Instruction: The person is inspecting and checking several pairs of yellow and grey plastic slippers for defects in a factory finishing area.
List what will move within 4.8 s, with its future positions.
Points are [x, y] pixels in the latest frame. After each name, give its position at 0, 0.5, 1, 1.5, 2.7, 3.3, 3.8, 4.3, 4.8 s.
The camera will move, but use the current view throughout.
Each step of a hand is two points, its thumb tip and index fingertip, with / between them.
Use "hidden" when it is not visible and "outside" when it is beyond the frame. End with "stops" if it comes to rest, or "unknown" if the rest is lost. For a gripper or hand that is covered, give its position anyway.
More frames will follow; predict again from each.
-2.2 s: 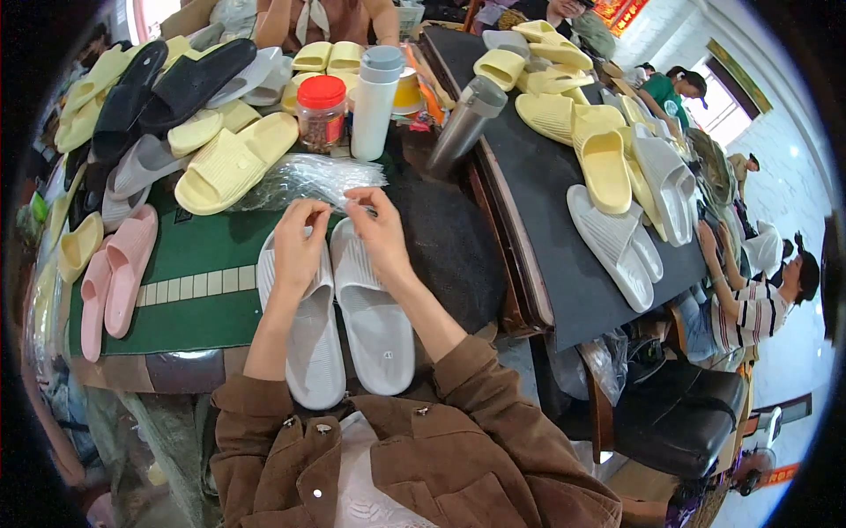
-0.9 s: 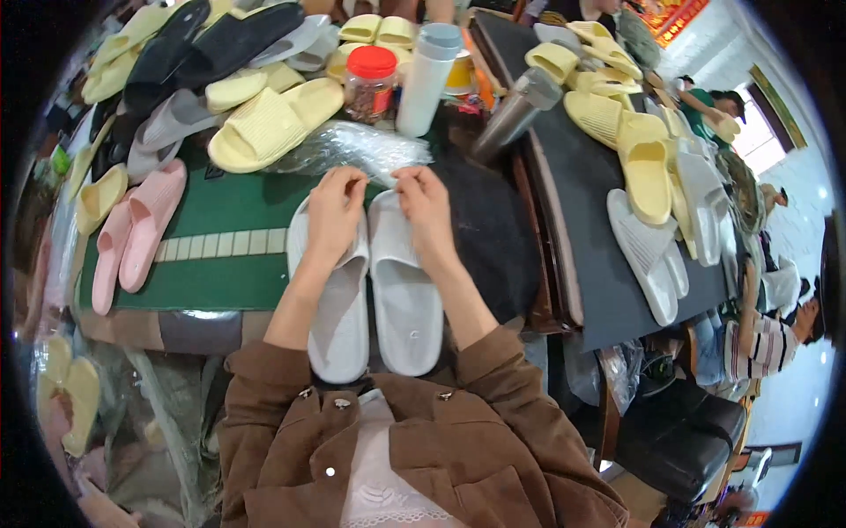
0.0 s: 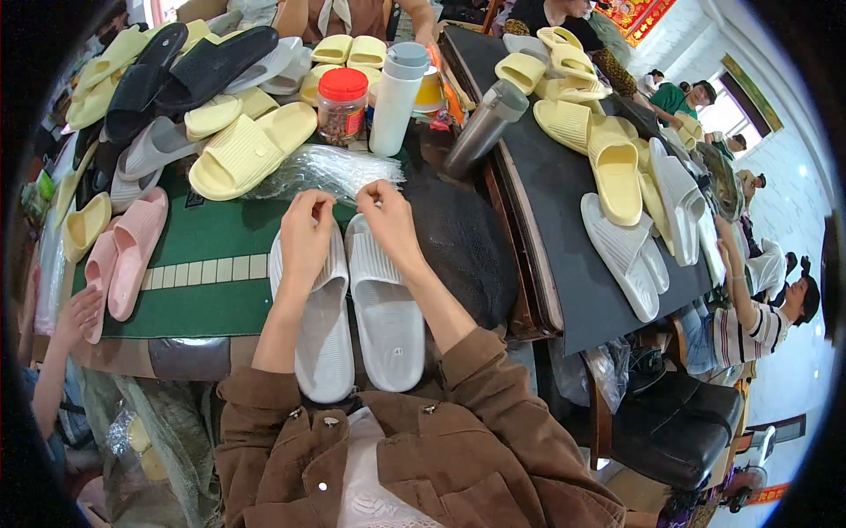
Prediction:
thin clear plastic tie: [346, 199] [348, 201] [343, 200] [342, 200] [349, 198] [366, 198] [411, 231] [438, 311] [416, 394]
left hand: [328, 204]/[330, 199] [332, 208]/[332, 205] [329, 207]/[331, 202] [328, 206]/[328, 199] [336, 213]/[336, 209] [331, 200]/[330, 196] [352, 249]/[359, 230] [354, 342]/[365, 330] [328, 381]/[335, 370]
right hand: [359, 197]/[360, 197] [360, 198]/[360, 199] [356, 197]/[357, 199] [352, 202]/[354, 201] [361, 190]/[360, 187] [430, 190]/[405, 179] [444, 237]/[415, 220] [562, 259]/[551, 260] [462, 308]/[454, 284]

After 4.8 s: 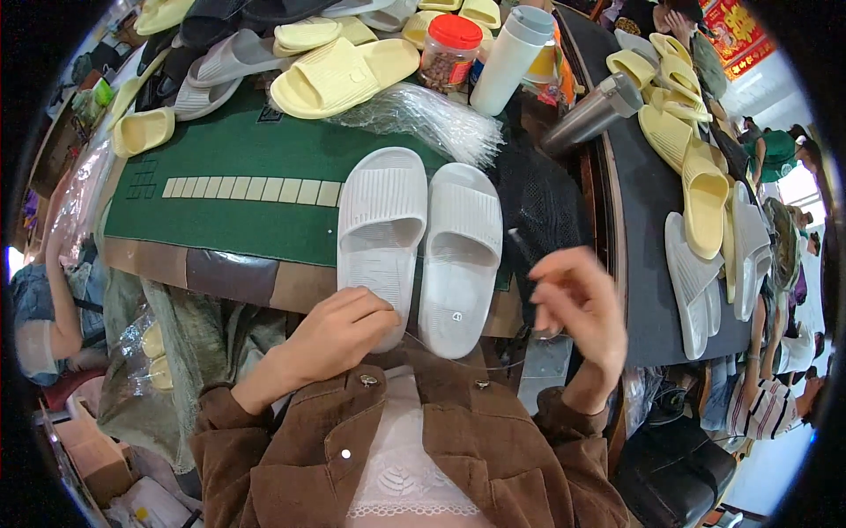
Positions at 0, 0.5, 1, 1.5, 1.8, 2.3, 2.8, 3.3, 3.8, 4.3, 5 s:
grey plastic slipper: [379, 244] [379, 241] [378, 244] [378, 242] [381, 238] [381, 238] [357, 233] [164, 192] [133, 190] [130, 199] [129, 221]
grey plastic slipper: [460, 257] [460, 255] [457, 253] [457, 253] [462, 254] [450, 255] [427, 248] [208, 196] [167, 189] [164, 189] [162, 196]
grey plastic slipper: [689, 284] [689, 284] [689, 284] [689, 284] [689, 284] [689, 284] [689, 284] [681, 283] [672, 296] [640, 336] [423, 242]
grey plastic slipper: [713, 308] [713, 308] [713, 308] [713, 308] [713, 308] [713, 308] [713, 308] [710, 292] [707, 278] [675, 297] [456, 164]
thin clear plastic tie: [469, 366] hidden hidden hidden hidden [567, 334] [649, 285] [637, 286] [628, 301] hidden hidden
left hand: [377, 330]/[389, 320] [416, 293]/[396, 227] [433, 272]/[405, 229] [432, 267]/[407, 224] [438, 266]/[408, 227] [419, 264]/[396, 212] [392, 243]/[374, 216] [177, 197]/[166, 187] [144, 190]/[135, 189] [164, 209]/[147, 192] [309, 204]/[302, 157]
right hand: [540, 289]/[541, 262] [450, 278]/[448, 252] [428, 252]/[438, 256] [433, 258]/[439, 255] [449, 261]/[444, 243] [617, 283]/[608, 265] [733, 298]/[734, 286] [701, 276]/[709, 269] [696, 287]/[697, 288] [670, 329]/[675, 312] [479, 217]/[485, 203]

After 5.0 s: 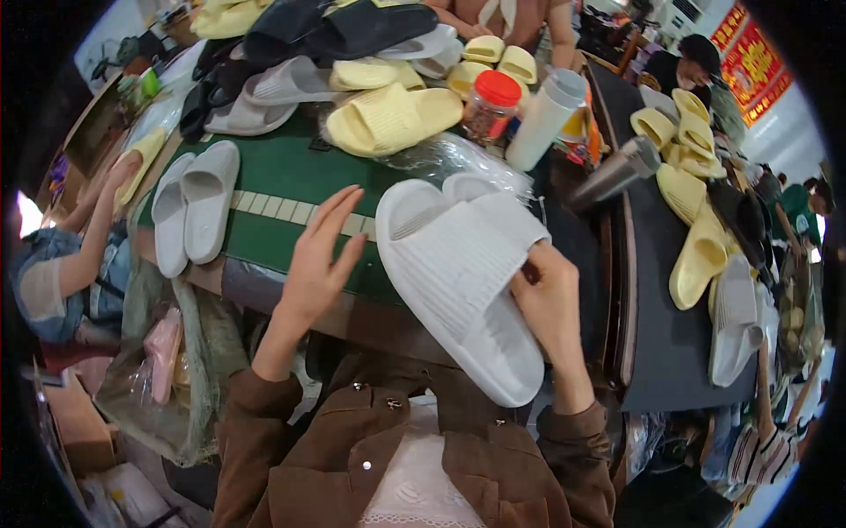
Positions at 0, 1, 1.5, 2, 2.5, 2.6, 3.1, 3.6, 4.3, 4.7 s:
grey plastic slipper: [457, 284] [420, 287] [392, 275] [398, 278] [397, 269] stops
grey plastic slipper: [496, 218] [475, 263] [457, 282] [467, 276] stops
thin clear plastic tie: hidden hidden hidden hidden [545, 305] [560, 296] [492, 266] hidden hidden hidden
left hand: [358, 236]/[357, 192] [409, 295]/[390, 240] [395, 261]/[400, 224] [436, 264]/[433, 230] [504, 333]/[512, 339] [485, 316]/[495, 323] [425, 283]/[428, 273] [412, 283]/[411, 280] [424, 280]/[448, 249] [439, 295]/[458, 253]
right hand: [509, 266]/[516, 254] [524, 263]/[516, 238] [519, 283]/[506, 265] [549, 266]/[534, 257] [581, 258]/[571, 251] [607, 262]/[597, 252] [563, 279]/[593, 233] [511, 294]/[517, 253] [535, 194]/[536, 195] [521, 210]/[520, 211]

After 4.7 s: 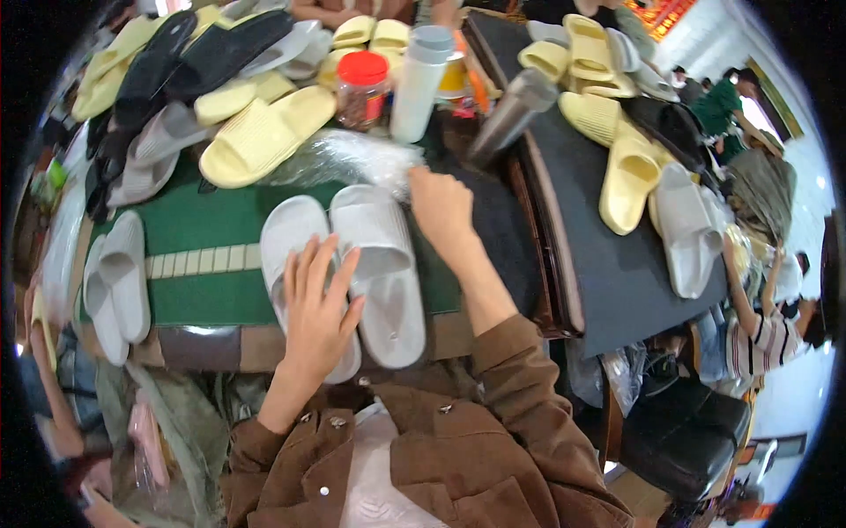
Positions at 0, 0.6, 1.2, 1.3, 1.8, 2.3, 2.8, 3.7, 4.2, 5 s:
thin clear plastic tie: hidden [422, 177] [396, 260] [391, 276] [368, 364] [385, 407] [377, 390] [366, 359] [346, 296] [324, 209]
left hand: [353, 300]/[355, 253] [370, 295]/[385, 260] [347, 342]/[354, 321] [348, 348]/[354, 325] [344, 369]/[344, 355] [355, 399]/[354, 392] [340, 391]/[342, 384] [325, 359]/[328, 349] [352, 333]/[348, 290] [377, 332]/[352, 282]
right hand: [420, 182]/[419, 184] [429, 171]/[431, 166] [396, 332]/[387, 323] [393, 338]/[386, 330] [397, 362]/[378, 351] [413, 390]/[389, 375] [414, 370]/[395, 355] [406, 338]/[389, 326] [389, 288]/[372, 270] [381, 297]/[358, 271]

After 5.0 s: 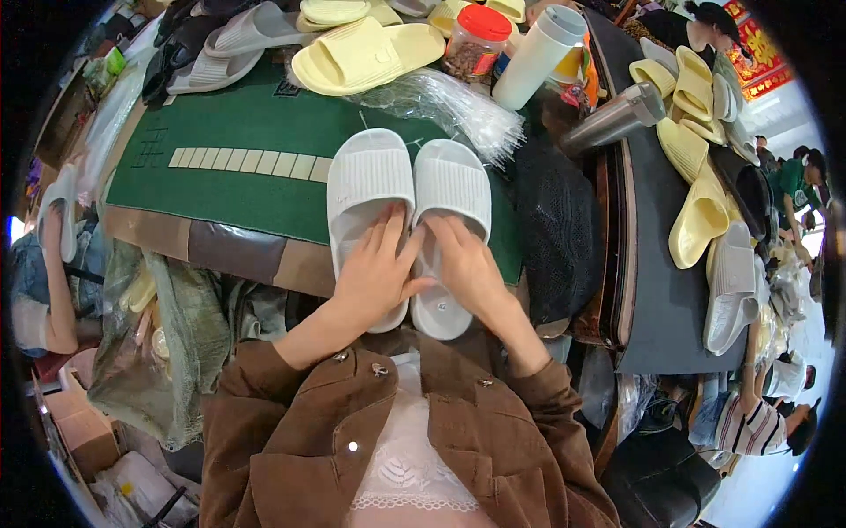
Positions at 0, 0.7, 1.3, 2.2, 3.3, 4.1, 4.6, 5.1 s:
thin clear plastic tie: [414, 145] [406, 149] [466, 149] [408, 132] [451, 110] [444, 119] stops
left hand: [428, 283]/[421, 225] [415, 294]/[426, 243] [420, 287]/[421, 240] [428, 279]/[431, 236] [446, 122]/[443, 115] [435, 120]/[434, 118] stops
right hand: [444, 250]/[430, 217] [443, 254]/[429, 221] [486, 161]/[481, 151] [408, 128]/[412, 127] [457, 112]/[453, 105] [453, 116]/[447, 107] stops

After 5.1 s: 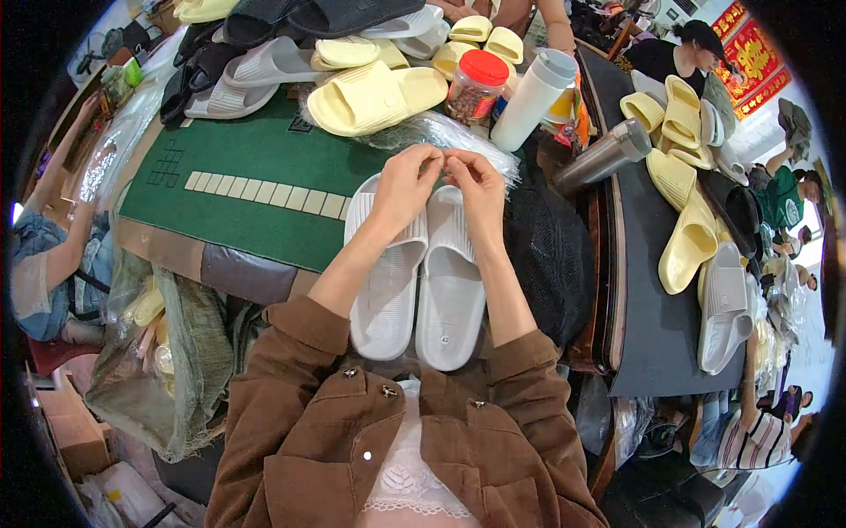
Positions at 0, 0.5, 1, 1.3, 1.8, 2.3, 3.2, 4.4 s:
left hand: [439, 162]/[438, 160] [442, 164]/[443, 159] [438, 165]/[439, 161] [439, 168]/[442, 162] [436, 167]/[441, 162] [434, 170]/[436, 148] [434, 168]/[441, 158] [397, 305]/[422, 265]
right hand: [452, 159]/[445, 153] [464, 155]/[458, 149] [456, 157]/[448, 152] [461, 156]/[450, 151] [471, 153]/[460, 150] [490, 151]/[476, 150] [741, 369]/[741, 359] [728, 326]/[718, 335]

